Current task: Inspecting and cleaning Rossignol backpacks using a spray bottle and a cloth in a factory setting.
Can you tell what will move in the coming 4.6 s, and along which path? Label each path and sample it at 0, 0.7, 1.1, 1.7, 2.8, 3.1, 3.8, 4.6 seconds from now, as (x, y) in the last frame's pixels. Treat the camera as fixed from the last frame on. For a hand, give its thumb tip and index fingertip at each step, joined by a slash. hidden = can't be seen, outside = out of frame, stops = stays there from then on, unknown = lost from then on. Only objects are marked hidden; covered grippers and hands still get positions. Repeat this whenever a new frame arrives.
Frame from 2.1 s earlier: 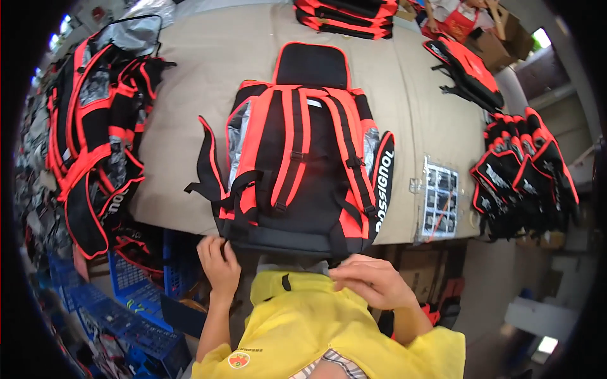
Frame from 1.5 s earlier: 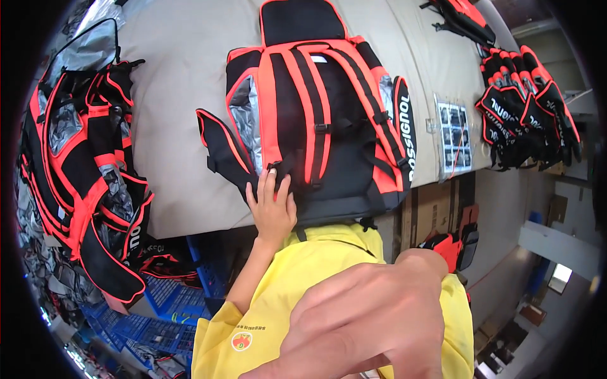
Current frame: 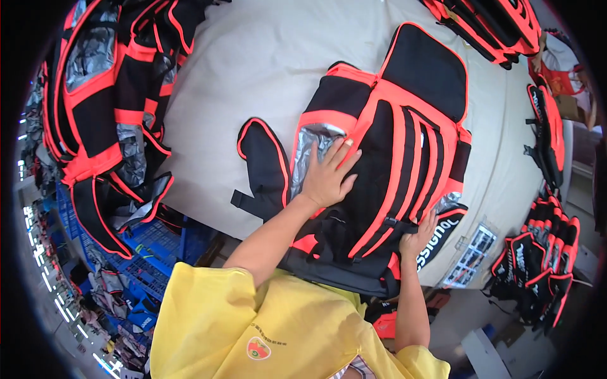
black and neon-red Rossignol backpack: (379, 175) (340, 177) (352, 166) (344, 181) (352, 176) (354, 165) (367, 166) (375, 169)
left hand: (353, 176)/(358, 152) (294, 277)/(284, 261) (296, 263)/(284, 248) (267, 236)/(257, 220) (243, 238)/(254, 229) (251, 240)/(257, 232) (243, 229)/(246, 223) (365, 111)/(367, 92)
right hand: (414, 219)/(431, 210) (334, 202)/(342, 172) (355, 221)/(372, 195) (352, 214)/(367, 190) (336, 215)/(345, 187) (335, 217)/(347, 190) (343, 218)/(355, 188) (331, 205)/(358, 186)

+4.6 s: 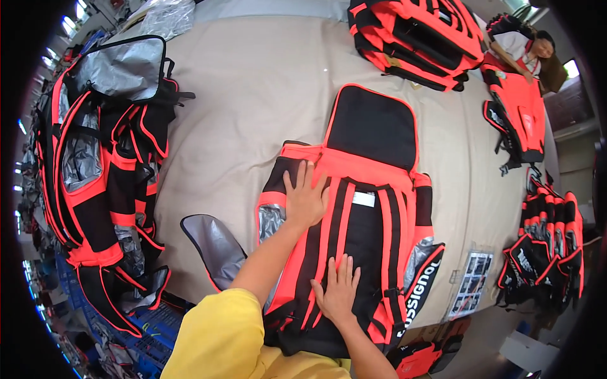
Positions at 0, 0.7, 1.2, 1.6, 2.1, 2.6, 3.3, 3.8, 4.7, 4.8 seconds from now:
black and neon-red Rossignol backpack: (349, 242) (349, 242) (346, 233) (345, 229) (340, 248) (346, 249) (340, 248) (343, 248) (357, 241) (348, 242)
left hand: (327, 190)/(324, 171) (316, 195)/(318, 174) (316, 196)/(316, 175) unknown
right hand: (313, 281)/(334, 260) (404, 182)/(408, 181) (308, 156)/(312, 158) (404, 157)/(406, 148) (401, 208)/(403, 205) (410, 208)/(408, 209) (413, 196)/(404, 191) (406, 178)/(398, 168) (442, 148)/(449, 142) (418, 191)/(437, 176)

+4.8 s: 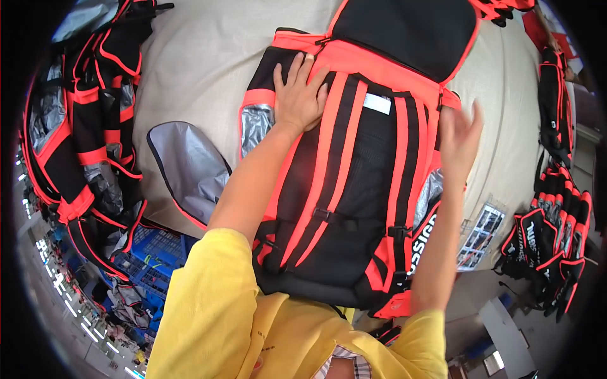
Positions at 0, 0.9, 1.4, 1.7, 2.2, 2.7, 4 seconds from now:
black and neon-red Rossignol backpack: (353, 161) (357, 163) (350, 165) (353, 161) (354, 160) (348, 190) (371, 201)
left hand: (324, 88)/(326, 68) (310, 126)/(293, 90) (298, 104)/(326, 113) (300, 103)/(329, 113) (305, 100)/(334, 109) (335, 182)/(353, 165) (393, 93)/(395, 83)
right hand: (448, 114)/(473, 104) (434, 152)/(426, 140) (420, 158)/(395, 149) (421, 159)/(397, 150) (425, 158)/(400, 147) (421, 211)/(428, 183) (306, 291)/(315, 280)

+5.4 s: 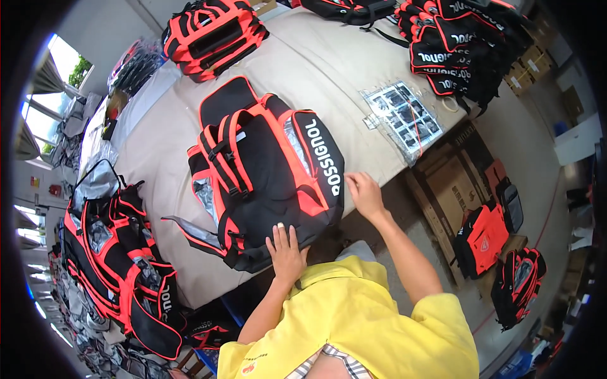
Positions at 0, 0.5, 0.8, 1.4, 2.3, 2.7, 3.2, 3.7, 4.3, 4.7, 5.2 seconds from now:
black and neon-red Rossignol backpack: (264, 175) (264, 175) (255, 177) (265, 161) (242, 184) (242, 184) (246, 188) (253, 178) (258, 175) (259, 176) (260, 183)
left hand: (308, 247)/(291, 228) (308, 246)/(291, 227) (298, 247)/(283, 227) (293, 237)/(282, 219) (244, 276)/(239, 273) (236, 267)/(230, 265) (270, 269)/(270, 259) (262, 242)/(258, 229) (263, 244)/(251, 224) (267, 243)/(261, 231) (300, 242)/(302, 242)
right hand: (347, 182)/(346, 177) (326, 187)/(327, 183) (305, 187)/(307, 188) (301, 176)/(303, 171) (379, 242)/(378, 243) (315, 252)/(317, 251) (316, 259)/(318, 240) (367, 226)/(353, 219) (291, 250)/(285, 242) (332, 233)/(317, 228) (314, 242)/(314, 233)

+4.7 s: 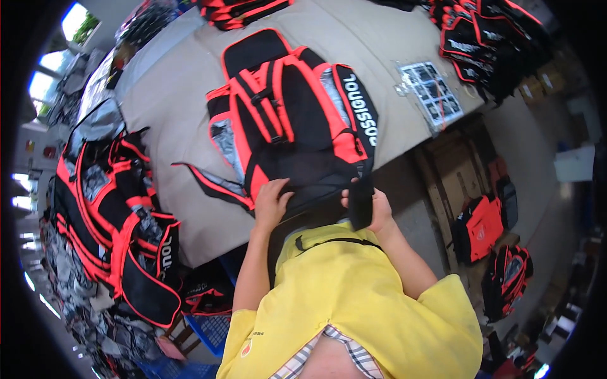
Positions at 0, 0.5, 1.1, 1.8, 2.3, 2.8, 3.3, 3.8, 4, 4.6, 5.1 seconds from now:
black and neon-red Rossignol backpack: (289, 123) (293, 128) (292, 125) (299, 118) (317, 119) (311, 118) (311, 118) (288, 121) (287, 117) (289, 101) (299, 96)
left hand: (291, 194)/(286, 181) (335, 191)/(334, 193) (294, 207)/(303, 208) (280, 197)/(267, 178) (349, 178)/(347, 172) (264, 194)/(258, 189) (286, 194)/(277, 182) (357, 191)/(338, 161) (357, 191)/(339, 164) (338, 121)/(333, 107) (333, 119)/(329, 106)
right hand: (364, 187)/(351, 179) (348, 193)/(348, 184) (354, 152)/(354, 152) (365, 199)/(365, 198) (388, 218)/(377, 203) (478, 292)/(479, 297) (471, 208)/(469, 205) (358, 163)/(371, 163) (367, 178)/(377, 180) (352, 98)/(362, 82) (397, 117)/(396, 119)

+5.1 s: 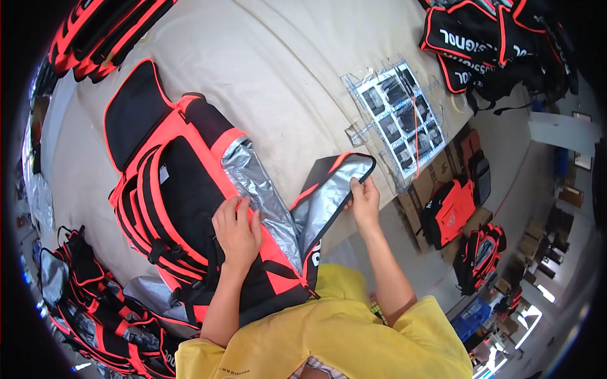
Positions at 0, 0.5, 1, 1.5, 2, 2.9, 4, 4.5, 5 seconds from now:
black and neon-red Rossignol backpack: (204, 204) (200, 212) (202, 253) (210, 251) (200, 245) (206, 259) (194, 262) (187, 256) (191, 191)
left hand: (261, 215)/(250, 199) (261, 190)/(247, 192) (194, 281)/(190, 253) (234, 268)/(243, 268) (255, 320)/(240, 310) (244, 307)/(238, 297) (219, 319)/(206, 318) (172, 320)/(156, 316) (157, 245)/(151, 249)
right hand: (352, 179)/(350, 179) (361, 204)/(362, 181) (396, 213)/(396, 190) (382, 206)/(383, 185) (341, 239)/(344, 223) (299, 291)/(296, 271) (296, 303)/(264, 297) (295, 246)/(280, 242) (218, 168)/(248, 145)

